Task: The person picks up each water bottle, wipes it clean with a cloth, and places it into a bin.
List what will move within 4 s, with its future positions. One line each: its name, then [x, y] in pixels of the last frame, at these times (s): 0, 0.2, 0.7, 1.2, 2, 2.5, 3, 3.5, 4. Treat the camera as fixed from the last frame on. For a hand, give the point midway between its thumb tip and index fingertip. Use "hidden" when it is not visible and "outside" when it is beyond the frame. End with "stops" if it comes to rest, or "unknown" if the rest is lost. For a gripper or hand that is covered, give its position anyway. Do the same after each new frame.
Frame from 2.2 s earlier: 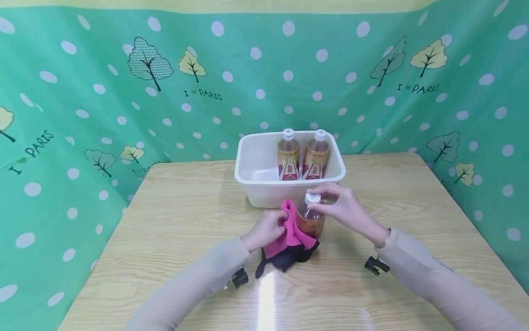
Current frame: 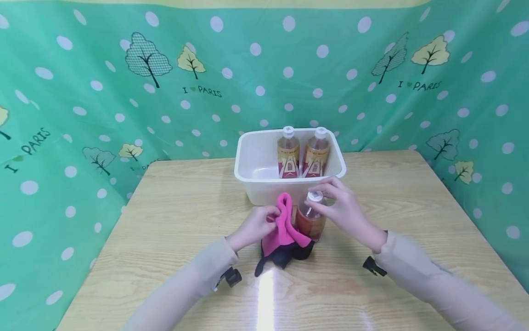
pink and black cloth: [284, 234] [281, 235] [280, 234] [282, 234] [294, 225] [291, 232] [288, 237] [293, 229] [294, 228]
left hand: [276, 222] [272, 222] [270, 222] [272, 221] [286, 211] [284, 219] [283, 224] [284, 215] [285, 214]

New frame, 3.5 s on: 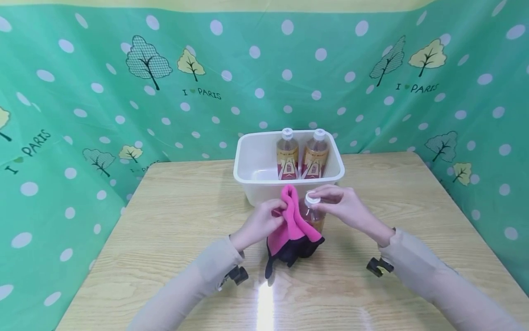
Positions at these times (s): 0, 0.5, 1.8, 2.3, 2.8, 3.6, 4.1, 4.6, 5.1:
pink and black cloth: [292, 230] [293, 229] [293, 230] [293, 230] [288, 240] [286, 238] [280, 236] [278, 232] [281, 231]
left hand: [283, 216] [284, 215] [284, 217] [284, 217] [282, 226] [278, 225] [272, 223] [269, 219] [273, 217]

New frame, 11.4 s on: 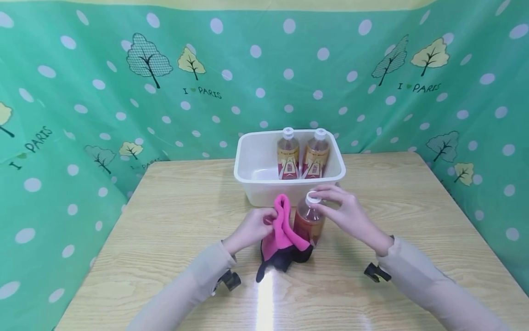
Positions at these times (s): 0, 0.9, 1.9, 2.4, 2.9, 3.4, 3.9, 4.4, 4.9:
pink and black cloth: [283, 237] [285, 228] [290, 235] [287, 239] [293, 228] [292, 231] [288, 239] [290, 235] [293, 232]
left hand: [273, 225] [275, 215] [281, 223] [281, 227] [285, 214] [284, 218] [282, 227] [282, 221] [283, 218]

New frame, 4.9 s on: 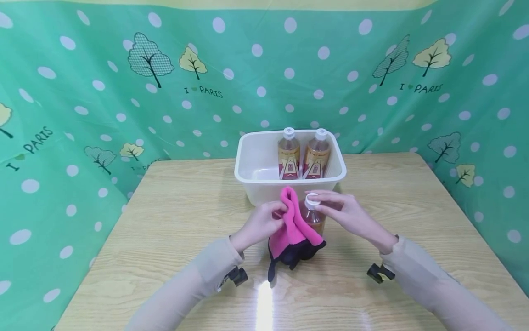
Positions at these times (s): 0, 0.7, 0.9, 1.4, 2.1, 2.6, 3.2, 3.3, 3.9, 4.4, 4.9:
amber drink bottle with white cap: [312, 222] [310, 222] [310, 222] [310, 220] [320, 198] [328, 160] [321, 141] [321, 143] [323, 161] [322, 167] [322, 169]
pink and black cloth: [293, 232] [288, 240] [287, 240] [286, 239] [278, 240] [275, 240] stops
left hand: [284, 218] [282, 227] [282, 227] [279, 227] [267, 227] [264, 227] [264, 231] stops
right hand: [310, 205] [309, 205] [309, 205] [312, 202] [327, 169] [340, 117] [325, 99] [324, 103] [325, 129] [323, 141] [321, 147]

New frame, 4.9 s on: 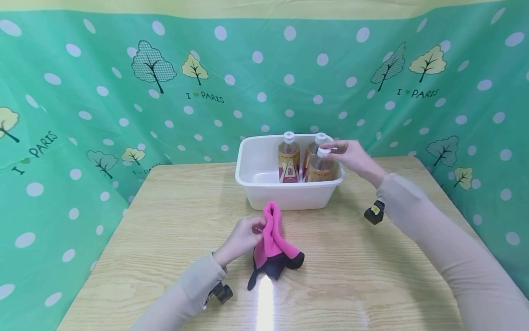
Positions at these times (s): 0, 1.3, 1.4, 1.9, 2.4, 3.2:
pink and black cloth: [274, 246] [276, 246] [276, 246] [272, 244] [258, 243] hidden
left hand: [263, 234] [263, 234] [263, 234] [260, 231] [247, 228] unknown
right hand: [321, 151] [321, 156] [321, 156] [325, 149] [336, 152] unknown

